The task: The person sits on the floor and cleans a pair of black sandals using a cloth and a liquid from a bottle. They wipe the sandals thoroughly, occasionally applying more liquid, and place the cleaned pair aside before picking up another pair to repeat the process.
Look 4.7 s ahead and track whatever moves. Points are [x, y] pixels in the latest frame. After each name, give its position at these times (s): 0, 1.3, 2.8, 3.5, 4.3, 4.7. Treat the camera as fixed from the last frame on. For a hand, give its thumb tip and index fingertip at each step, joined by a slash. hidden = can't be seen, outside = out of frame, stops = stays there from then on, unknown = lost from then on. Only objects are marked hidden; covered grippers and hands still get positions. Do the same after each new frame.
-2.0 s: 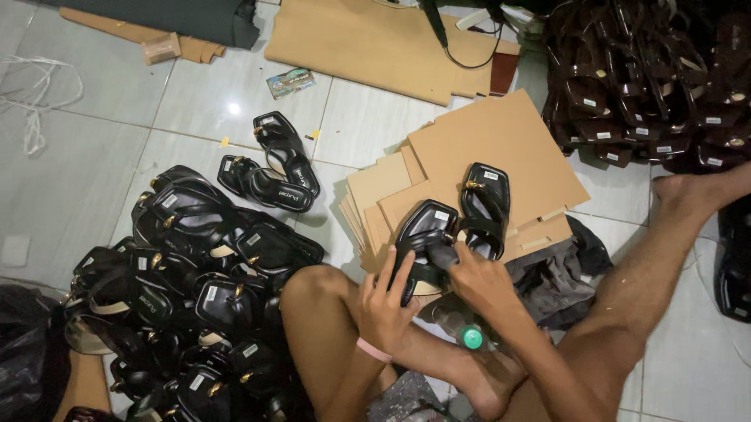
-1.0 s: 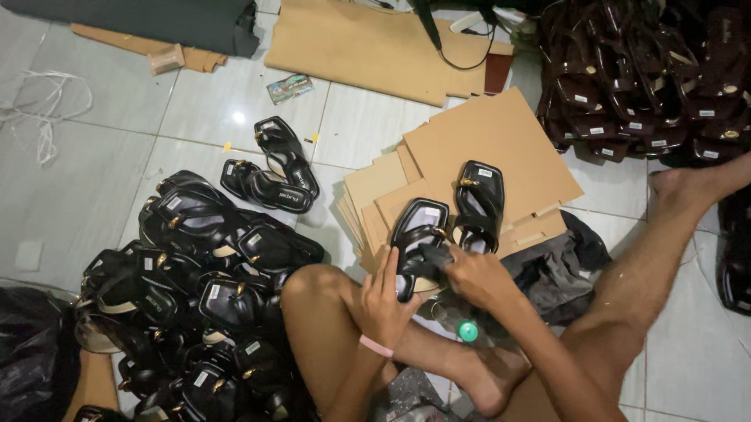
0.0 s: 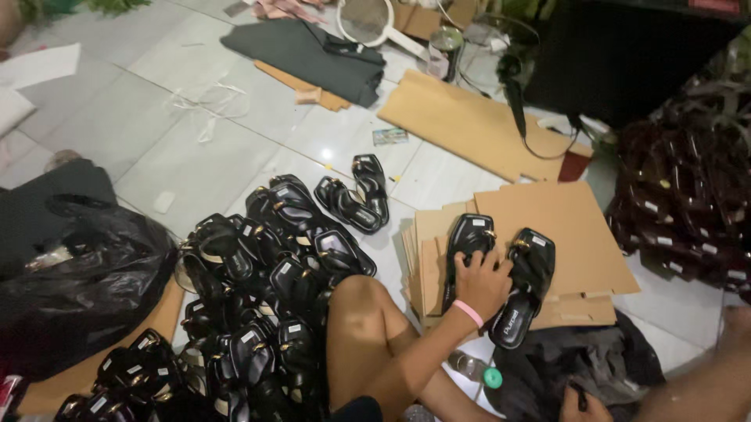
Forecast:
black sandal with gold ornament: [469, 260] [308, 201] hidden hidden hidden hidden
black sandal with gold ornament: [522, 287] [338, 199] hidden hidden hidden hidden
dark grey cloth: [569, 366] [519, 349] outside outside outside outside
stack of black sandals: outside outside [733, 299] outside outside outside
left hand: [506, 275]/[507, 263] [350, 211]/[325, 186] [744, 297]/[708, 247] outside/[583, 417] outside outside
right hand: [571, 352]/[574, 344] [541, 351]/[544, 350] outside outside outside outside

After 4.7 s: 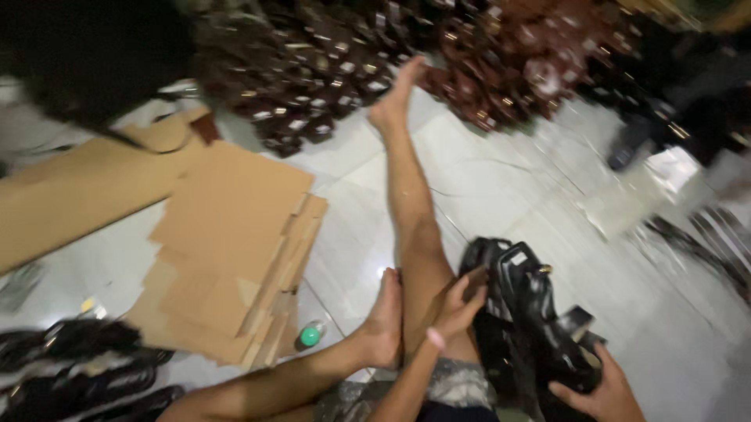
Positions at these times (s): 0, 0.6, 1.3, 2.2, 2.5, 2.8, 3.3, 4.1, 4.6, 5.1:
dark grey cloth: [547, 293] [556, 167] [491, 186] [449, 193] [428, 217] [433, 217] [437, 214] [451, 212] [437, 200] [413, 212]
clear bottle with green cap: [313, 332] [313, 332] [313, 332] [313, 332] [311, 309] [327, 296] [338, 288] [408, 239] [347, 213] [347, 212]
stack of black sandals: [528, 322] [511, 249] stops
black sandal with gold ornament: hidden [218, 263] [249, 245] [230, 242] [230, 242] [230, 242] [230, 242] [240, 242] [242, 249] [238, 253]
black sandal with gold ornament: hidden [316, 215] [332, 197] [298, 201] stops
left hand: [495, 295]/[488, 267] [237, 266]/[232, 252] [257, 261]/[259, 245] [240, 282]/[203, 277] [271, 296]/[251, 295] [249, 295]/[228, 295] [261, 290]/[241, 286] [254, 253]/[236, 240] [268, 255]/[244, 249] [272, 258]/[244, 248]
right hand: [552, 381]/[575, 338] [459, 98]/[451, 93] [364, 166]/[366, 169] [360, 211]/[365, 208] [350, 317]/[348, 293] [349, 300]/[345, 281] [356, 278]/[357, 266] [436, 210]/[430, 216] [379, 215]/[388, 205] [340, 289]/[326, 279]

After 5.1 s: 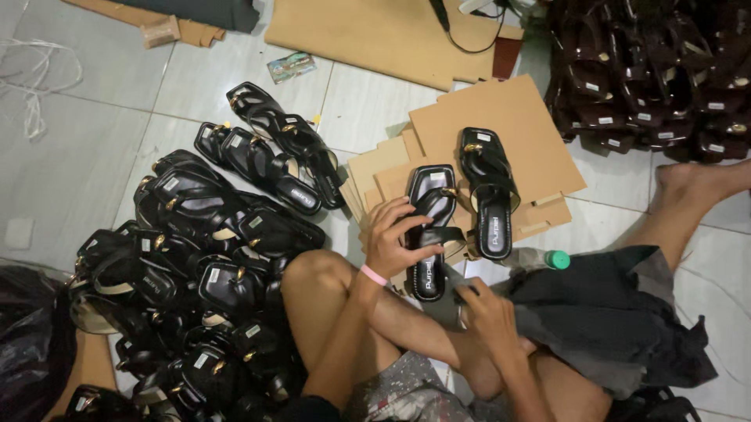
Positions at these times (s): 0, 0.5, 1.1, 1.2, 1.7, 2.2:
dark grey cloth: [604, 316] [592, 311] [573, 307] [567, 305] [575, 306] [583, 307]
left hand: [441, 246]/[428, 219] [436, 250]/[442, 226] [440, 249]/[443, 225] [439, 250]/[442, 226] [442, 248]/[440, 225] [442, 246]/[436, 222]
right hand: [463, 306]/[459, 289] [455, 298]/[448, 283] [447, 324]/[450, 319] [442, 313]/[446, 308] [441, 332]/[442, 322] [455, 330]/[450, 320]

